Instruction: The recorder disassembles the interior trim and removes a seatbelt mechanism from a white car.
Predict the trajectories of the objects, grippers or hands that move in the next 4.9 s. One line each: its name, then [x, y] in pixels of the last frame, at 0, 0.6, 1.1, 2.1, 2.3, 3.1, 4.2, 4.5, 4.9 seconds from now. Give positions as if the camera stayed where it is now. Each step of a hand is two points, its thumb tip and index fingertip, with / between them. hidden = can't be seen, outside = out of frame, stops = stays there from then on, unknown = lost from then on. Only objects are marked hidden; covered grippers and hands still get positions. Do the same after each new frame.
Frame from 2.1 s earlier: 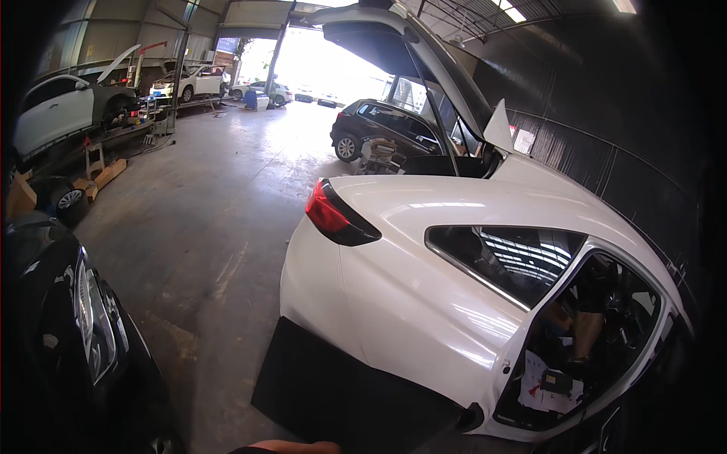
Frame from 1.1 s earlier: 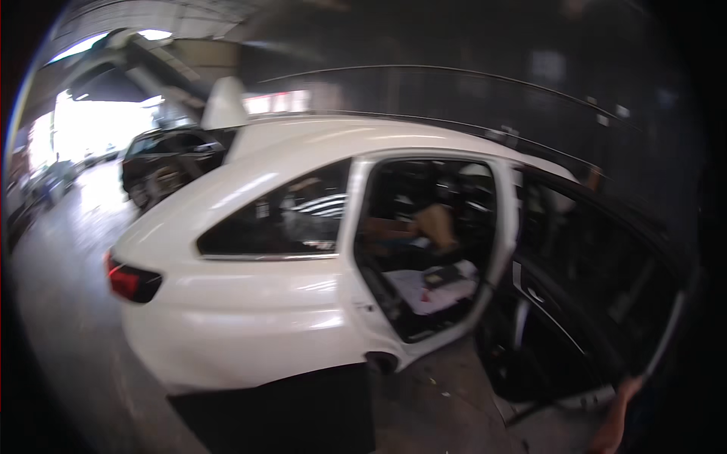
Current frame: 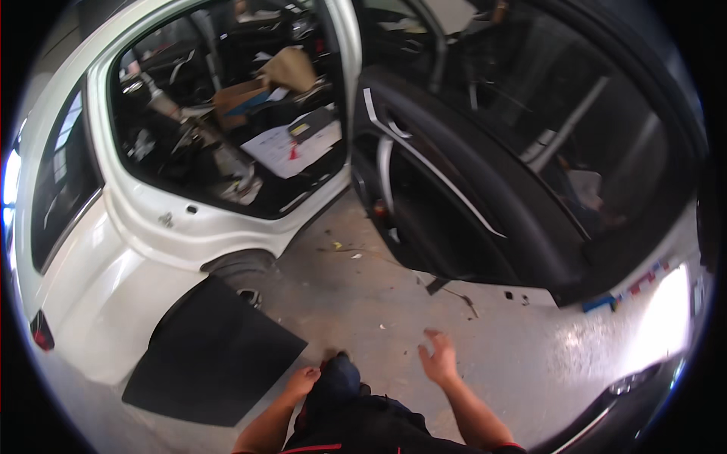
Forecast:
black plastic pillar trim panel: [344, 119] [344, 119] [344, 119] [344, 119] [344, 119] [336, 92] [345, 95] [337, 111] [333, 133]
left hand: [317, 372]/[317, 372] [295, 264]/[294, 263] [293, 231]/[292, 234] [315, 112]/[317, 114] [317, 81]/[320, 83] [326, 50]/[331, 46] [331, 52]/[339, 50] [328, 66]/[328, 58] [327, 178]/[327, 186]
right hand: [422, 348]/[427, 331] [368, 294]/[369, 291] [321, 228]/[322, 228] [331, 166]/[334, 165] [334, 166]/[337, 165] [331, 152]/[337, 147] [342, 174]/[346, 174] [336, 181]/[342, 182] [335, 182]/[339, 182]

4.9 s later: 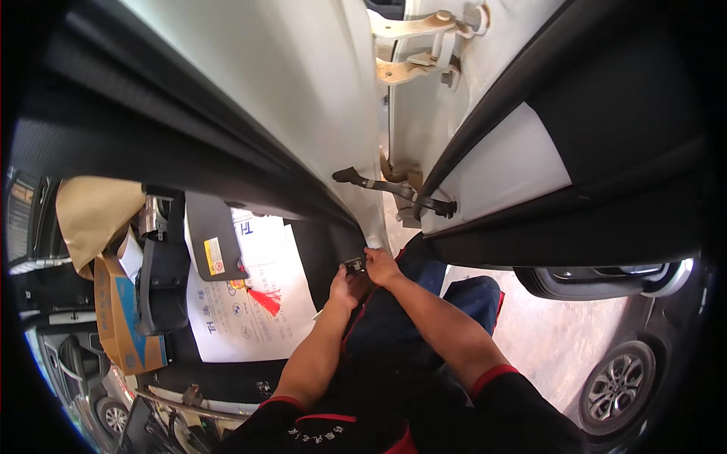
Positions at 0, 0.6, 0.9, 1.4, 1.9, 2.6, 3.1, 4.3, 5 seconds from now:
black plastic pillar trim panel: [239, 187] [248, 188] [246, 197] [249, 208] [240, 178] [241, 176] [240, 166] [240, 175] [244, 175]
left hand: [341, 264]/[358, 271] [338, 260]/[358, 259] [338, 265]/[352, 259] [342, 265]/[353, 261] [338, 265]/[353, 263] [339, 275]/[342, 276] [338, 289]/[337, 286] [345, 299]/[345, 295] [348, 300]/[349, 296]
right hand: [367, 261]/[365, 249] [367, 257]/[365, 248] [365, 264]/[364, 252] [364, 272]/[365, 250] [354, 249]/[359, 223] [359, 228]/[361, 224] [360, 220]/[362, 218] [364, 234]/[365, 231] [357, 222]/[357, 215]

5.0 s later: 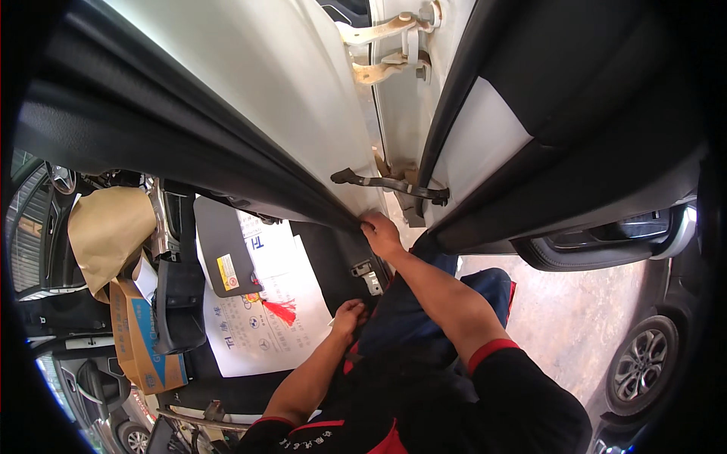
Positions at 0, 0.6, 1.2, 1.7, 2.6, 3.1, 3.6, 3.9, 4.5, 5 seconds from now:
black plastic pillar trim panel: [250, 191] [248, 189] [260, 197] [254, 206] [249, 218] [247, 213] [242, 216] [248, 204] [248, 181] [228, 177]
left hand: [362, 303]/[363, 300] [363, 304]/[364, 301] [352, 227]/[324, 211] [359, 224]/[327, 214] [358, 235]/[341, 220] [354, 263]/[359, 247] [347, 248]/[351, 239] [357, 242]/[362, 232] [360, 220]/[356, 215] [352, 224]/[351, 217]
right hand: [363, 225]/[363, 220] [362, 220]/[361, 216] [384, 283]/[385, 282] [372, 256]/[373, 247] [365, 232]/[364, 228] [366, 228]/[365, 226] [370, 227]/[370, 225] [377, 236]/[376, 236] [357, 302]/[353, 297] [360, 304]/[358, 299]

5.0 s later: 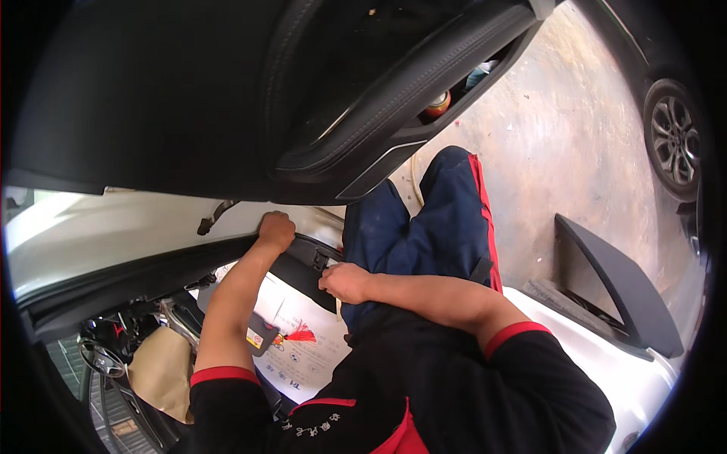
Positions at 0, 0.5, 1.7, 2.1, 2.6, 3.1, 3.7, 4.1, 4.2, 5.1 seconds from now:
black plastic pillar trim panel: [182, 276] [181, 275] [180, 274] [183, 276] [180, 274] [178, 275] [169, 284] [103, 313] stops
left hand: [289, 233]/[286, 228] [292, 232]/[291, 229] [290, 238]/[288, 232] [291, 226]/[290, 226] [280, 229]/[279, 228] [277, 230]/[276, 229] [272, 247]/[276, 255] [214, 288]/[212, 283] [134, 368]/[121, 370] unknown
right hand: [331, 292]/[327, 289] [333, 294]/[331, 290] [333, 293]/[330, 290] [332, 294]/[330, 290] [332, 293]/[330, 289] [331, 292]/[328, 289] [336, 294]/[334, 290] [318, 277]/[312, 272] [300, 268]/[294, 262] [287, 282]/[282, 276]

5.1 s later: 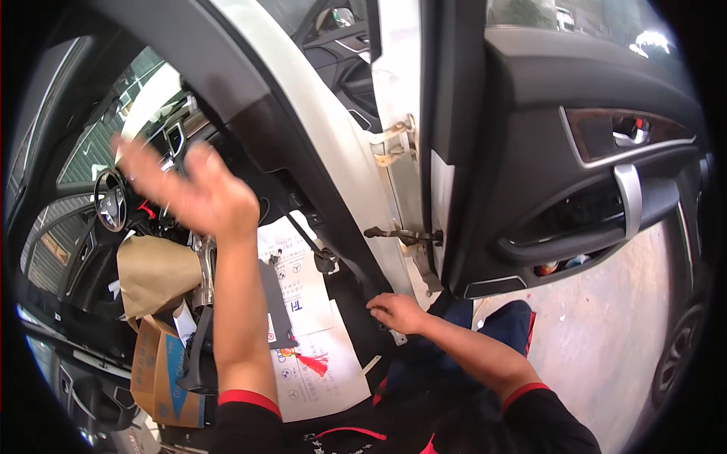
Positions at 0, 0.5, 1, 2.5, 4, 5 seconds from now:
black plastic pillar trim panel: [307, 199] [320, 215] [329, 225] stops
left hand: [212, 133]/[174, 122] [386, 273]/[373, 269] [392, 308]/[380, 308] [386, 339]/[384, 348] [397, 344]/[393, 350] [396, 349]/[392, 354]
right hand: [376, 315]/[373, 308] [386, 362]/[384, 359] [395, 349]/[390, 343] [396, 287]/[397, 284] [401, 305]/[405, 303] [405, 315]/[407, 312]

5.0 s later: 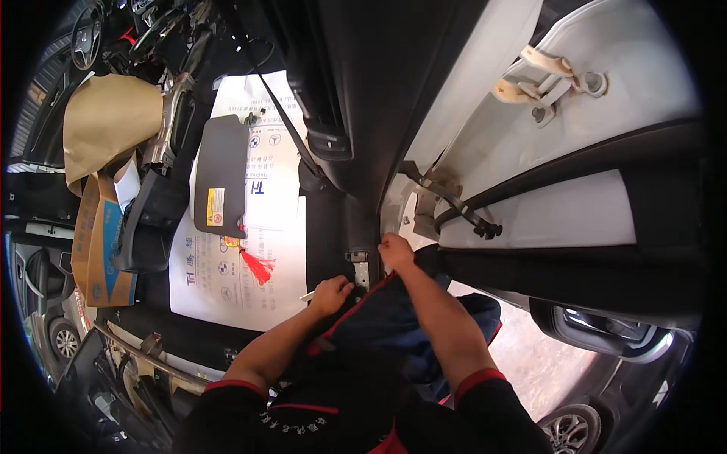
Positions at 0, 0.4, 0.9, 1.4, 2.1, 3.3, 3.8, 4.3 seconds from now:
black plastic pillar trim panel: [352, 142] [343, 138] [362, 166] [341, 144] [341, 144] [341, 144] [344, 160] [322, 144]
black seatbelt strap with anchor: [290, 127] [290, 127] [290, 127] [290, 127] [328, 128] [288, 172] [293, 176] [264, 141]
left hand: [352, 286]/[346, 287] [360, 272]/[356, 271] [367, 232]/[378, 217] [374, 276]/[381, 268] [311, 160]/[318, 153] [293, 183]/[301, 173] [317, 208]/[309, 190] [364, 173]/[308, 118]
right hand: [377, 247]/[380, 244] [372, 227]/[377, 205] [382, 260]/[379, 251] [424, 290]/[421, 278] [423, 293]/[421, 281] [431, 293]/[431, 283] [386, 249]/[392, 226] [366, 224]/[377, 204]

